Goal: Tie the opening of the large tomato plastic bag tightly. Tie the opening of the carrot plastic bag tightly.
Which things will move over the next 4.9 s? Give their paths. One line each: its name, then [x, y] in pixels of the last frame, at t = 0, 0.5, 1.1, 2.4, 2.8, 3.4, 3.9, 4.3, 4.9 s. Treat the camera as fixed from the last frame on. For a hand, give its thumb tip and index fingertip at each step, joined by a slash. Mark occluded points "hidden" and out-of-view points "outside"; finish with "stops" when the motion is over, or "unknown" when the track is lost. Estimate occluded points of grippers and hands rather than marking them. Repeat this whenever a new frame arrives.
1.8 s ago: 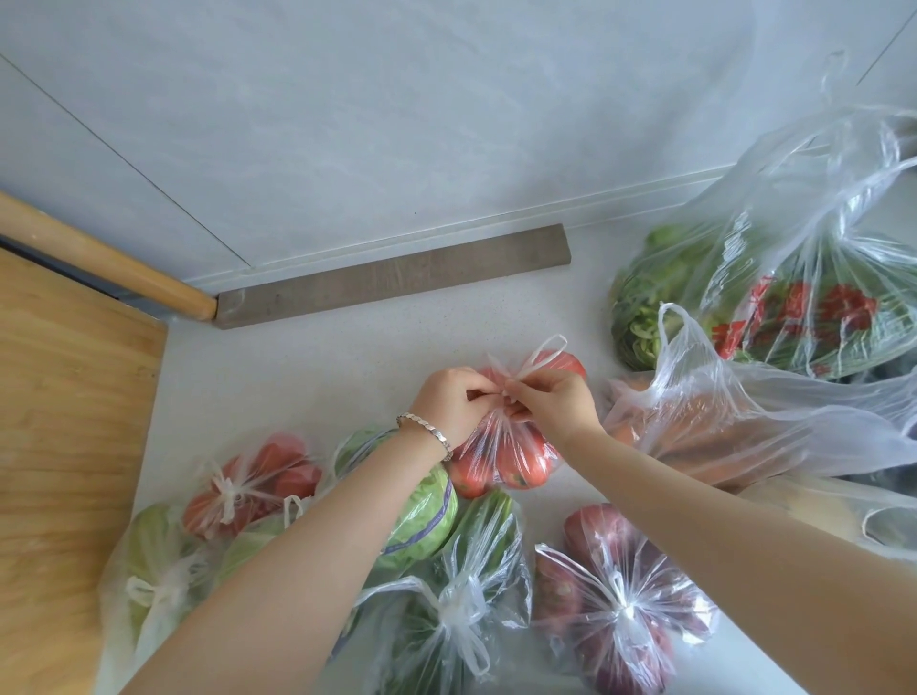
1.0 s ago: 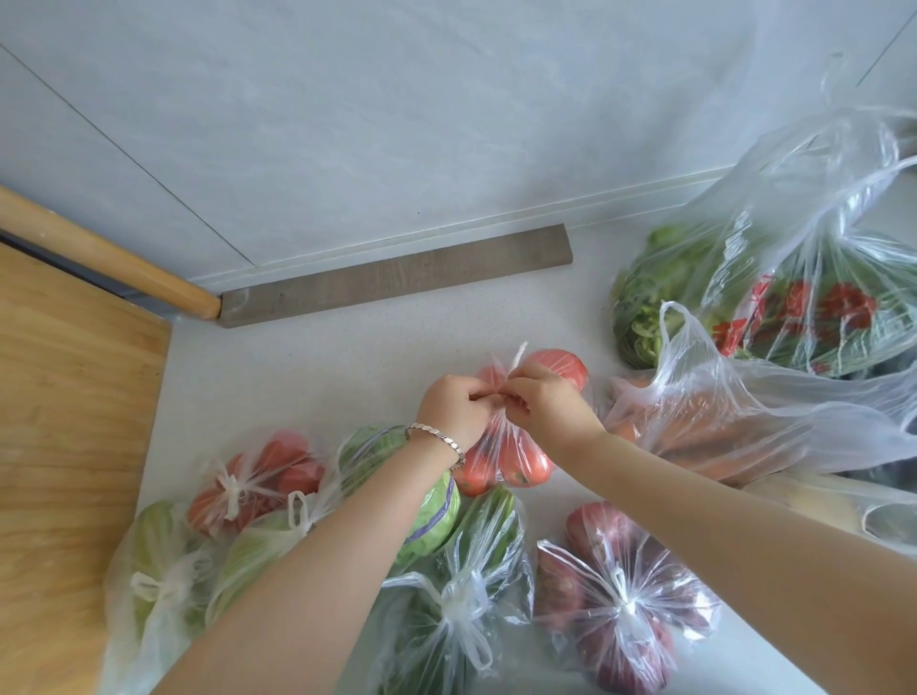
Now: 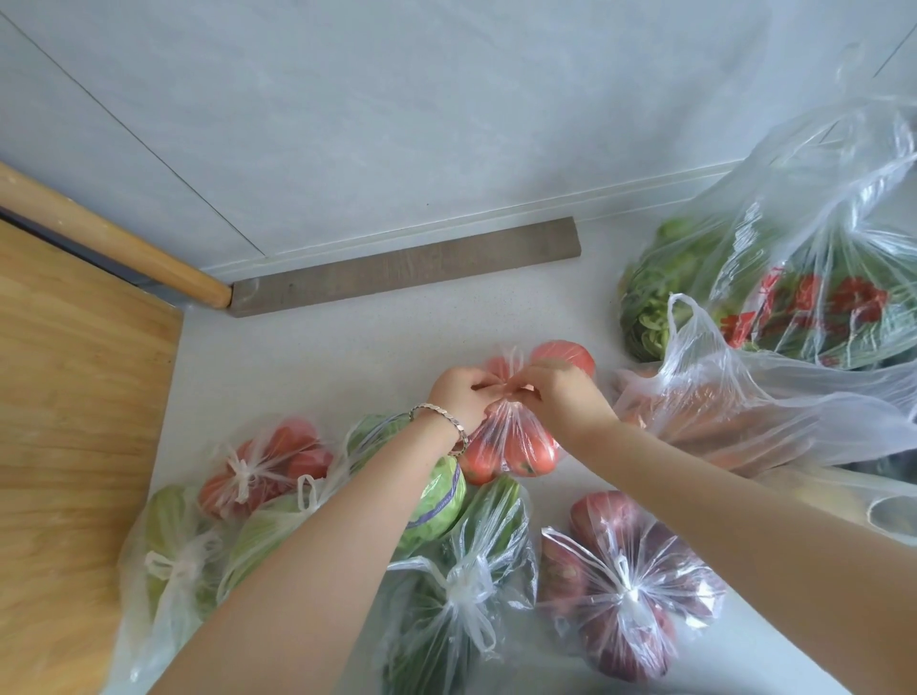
plastic bag of carrots: [716, 418] [716, 418] [716, 418] [741, 428] [718, 432] [718, 439] [734, 445] [749, 442] [737, 447]
left hand: [502, 388]/[505, 394] [473, 387]/[478, 401] [729, 393]/[634, 336] [740, 381]/[703, 363] [643, 345]/[687, 350] [633, 345]/[698, 353] [705, 375]/[716, 389] [745, 356]/[754, 378] [730, 362]/[744, 381]
right hand: [511, 395]/[507, 390] [539, 430]/[529, 422] [855, 344]/outside [806, 426]/[870, 395] [755, 356]/[753, 333] [762, 343]/[701, 390] [726, 386]/[707, 384] [771, 350]/[781, 391] [752, 433]/[713, 405]

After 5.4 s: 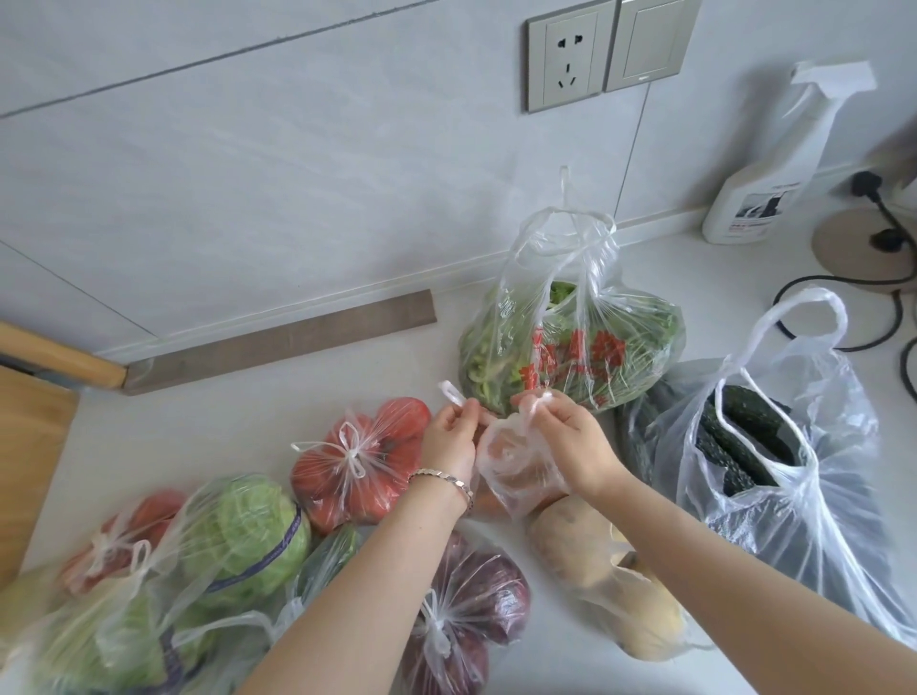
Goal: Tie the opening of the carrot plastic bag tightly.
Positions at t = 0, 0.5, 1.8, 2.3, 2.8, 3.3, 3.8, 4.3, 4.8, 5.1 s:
left hand: [474, 400]/[489, 417] [426, 424]/[435, 434] [515, 383]/[526, 388] [511, 441]/[504, 452] [492, 434]/[496, 446] [495, 438]/[492, 450] [487, 442]/[491, 448] [492, 449]/[492, 463] [472, 449]/[466, 461] [470, 456]/[481, 433]
right hand: [530, 411]/[513, 427] [615, 457]/[620, 452] [494, 456]/[512, 476] [516, 433]/[510, 444] [499, 435]/[519, 414] [511, 455]/[499, 453] [504, 461]/[500, 456] [527, 498]/[507, 479] [553, 512]/[543, 516] [530, 492]/[515, 495]

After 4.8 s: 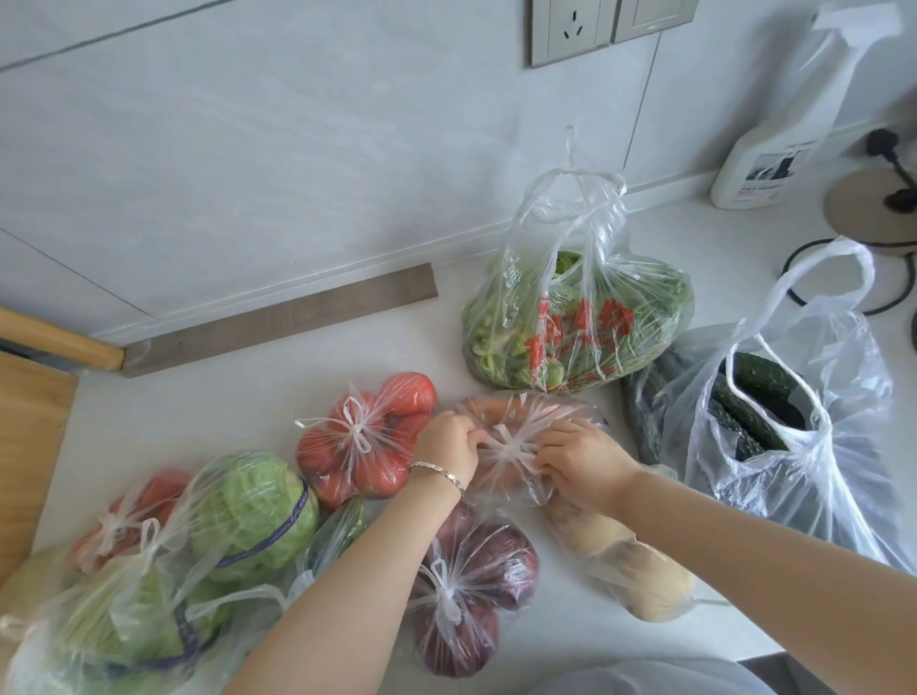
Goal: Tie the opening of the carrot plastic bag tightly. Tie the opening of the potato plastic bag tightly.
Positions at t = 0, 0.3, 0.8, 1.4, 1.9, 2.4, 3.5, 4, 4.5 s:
plastic bag of potatoes: [619, 550] [619, 550] [646, 566] [662, 561] [628, 584] [614, 587] [618, 580] [614, 580] [615, 559]
left hand: [478, 422]/[472, 434] [476, 428]/[487, 406] [647, 519]/[639, 495] [656, 545]/[650, 529] [642, 521]/[662, 522] [622, 504]/[647, 528] [624, 532]/[604, 549] [616, 532]/[604, 541] [575, 519]/[563, 543]
right hand: [561, 482]/[551, 487] [538, 463]/[523, 466] [684, 559]/[712, 514] [735, 491]/[712, 503] [617, 508]/[618, 526] [610, 542]/[610, 555] [625, 530]/[622, 530] [619, 570]/[622, 559] [674, 526]/[667, 549]

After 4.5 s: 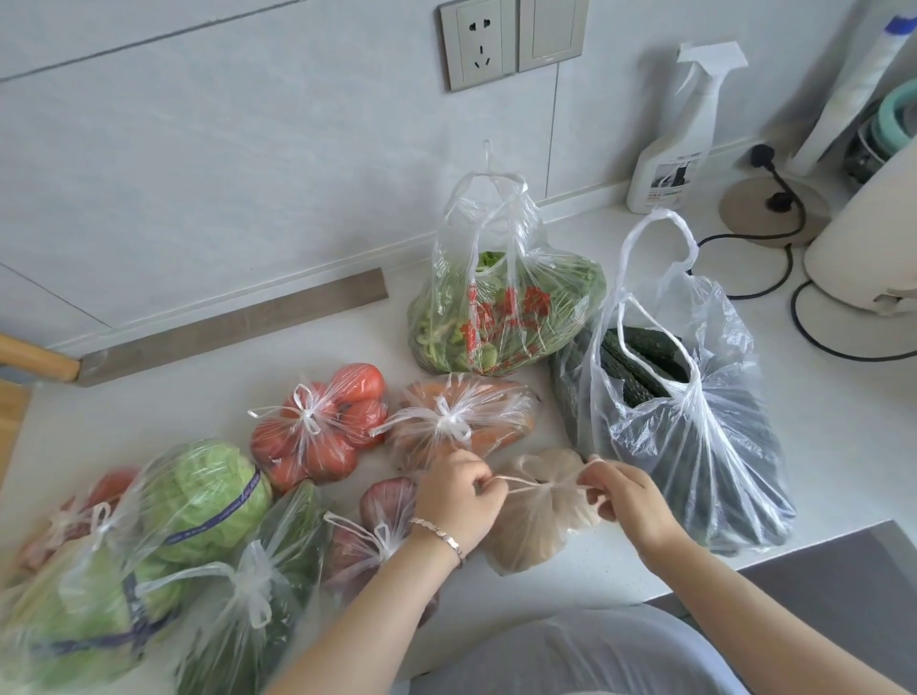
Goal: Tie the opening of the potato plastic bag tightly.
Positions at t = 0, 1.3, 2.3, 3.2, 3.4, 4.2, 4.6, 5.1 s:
left hand: [501, 474]/[491, 496] [542, 465]/[540, 465] [524, 482]/[528, 468] [537, 480]/[535, 489] [535, 476]/[536, 479] [535, 485]/[532, 496] [537, 485]/[540, 494] [519, 476]/[526, 487]
right hand: [586, 474]/[579, 492] [535, 492]/[522, 486] [540, 480]/[536, 491] [539, 473]/[551, 466] [540, 494]/[534, 477] [546, 496]/[542, 491] [557, 514]/[544, 502] [558, 513]/[562, 525]

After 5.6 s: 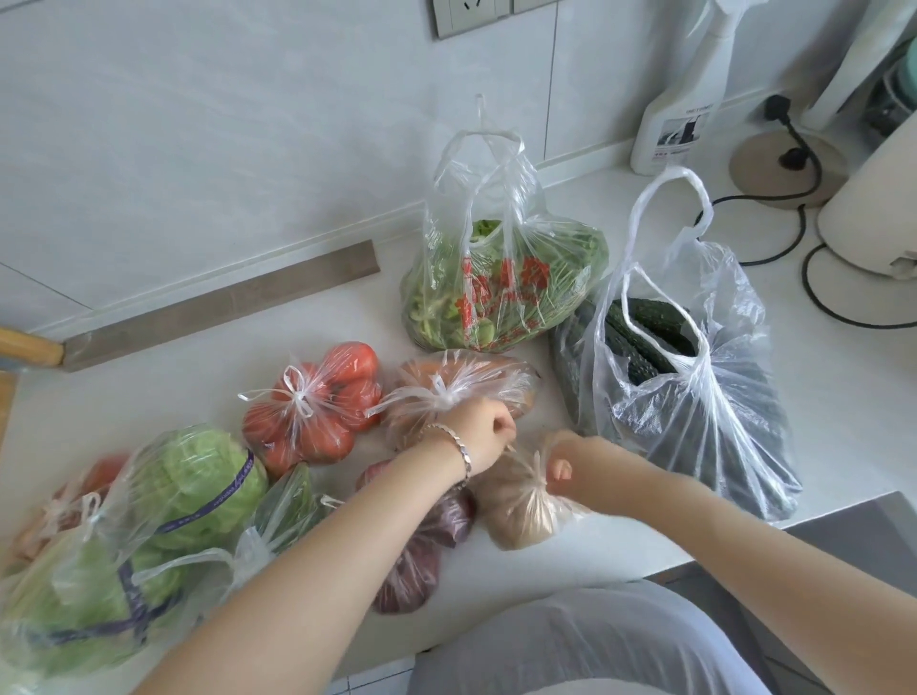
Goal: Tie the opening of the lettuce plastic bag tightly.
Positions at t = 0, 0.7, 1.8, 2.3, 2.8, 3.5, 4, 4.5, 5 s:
plastic bag of potatoes: [530, 494] [549, 458] stops
red-printed plastic bag of lettuce: [500, 274] [504, 282] [449, 279] [443, 265] [453, 279] [453, 282] stops
left hand: [508, 422]/[514, 427] [482, 205]/[477, 224] [418, 159]/[433, 190] [413, 155]/[422, 164] [420, 221]/[426, 235] [436, 220]/[433, 251] [428, 227]/[435, 247] [387, 203]/[392, 238] [368, 228]/[383, 236]
right hand: [541, 474]/[543, 474] [498, 202]/[512, 198] [464, 188]/[447, 203] [414, 234]/[400, 249] [440, 201]/[426, 217] [449, 241]/[450, 219] [461, 280]/[437, 243] [496, 214]/[473, 194] [516, 198]/[499, 197]

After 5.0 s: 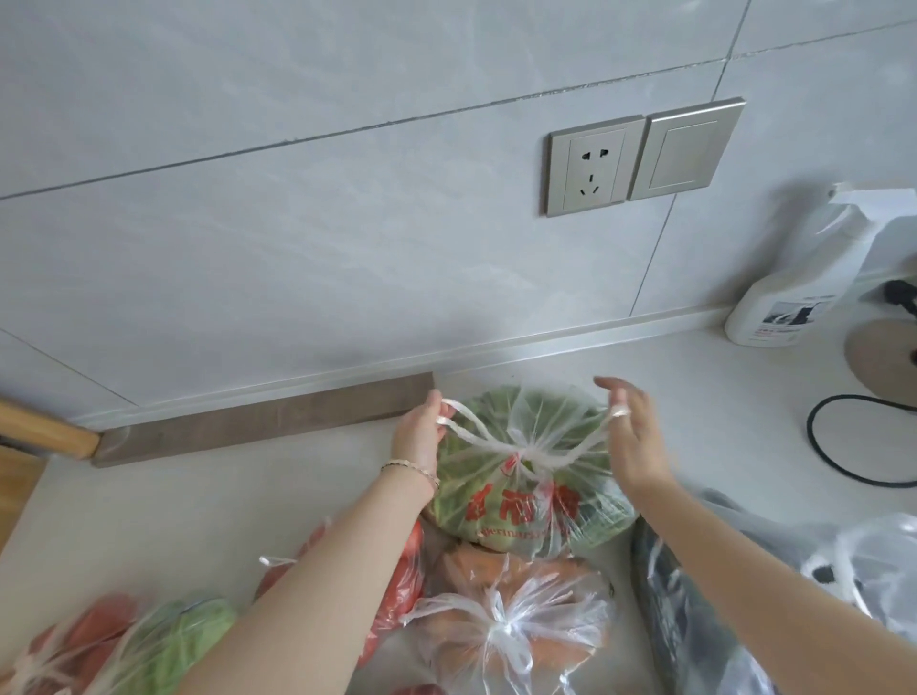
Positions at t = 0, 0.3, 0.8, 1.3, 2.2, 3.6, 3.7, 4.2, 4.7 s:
left hand: [438, 392]/[455, 408] [485, 473]/[494, 476] [478, 405]/[490, 410] [484, 416]/[501, 416] [536, 401]/[539, 398] [544, 442]/[545, 448] [548, 445]/[532, 466] [537, 441]/[538, 462] [537, 454]/[536, 480]
right hand: [615, 393]/[591, 381] [545, 450]/[528, 408] [598, 410]/[564, 416] [626, 430]/[638, 443] [543, 430]/[532, 448] [557, 431]/[541, 442] [559, 428]/[547, 449] [539, 461]/[535, 432] [542, 461]/[532, 445]

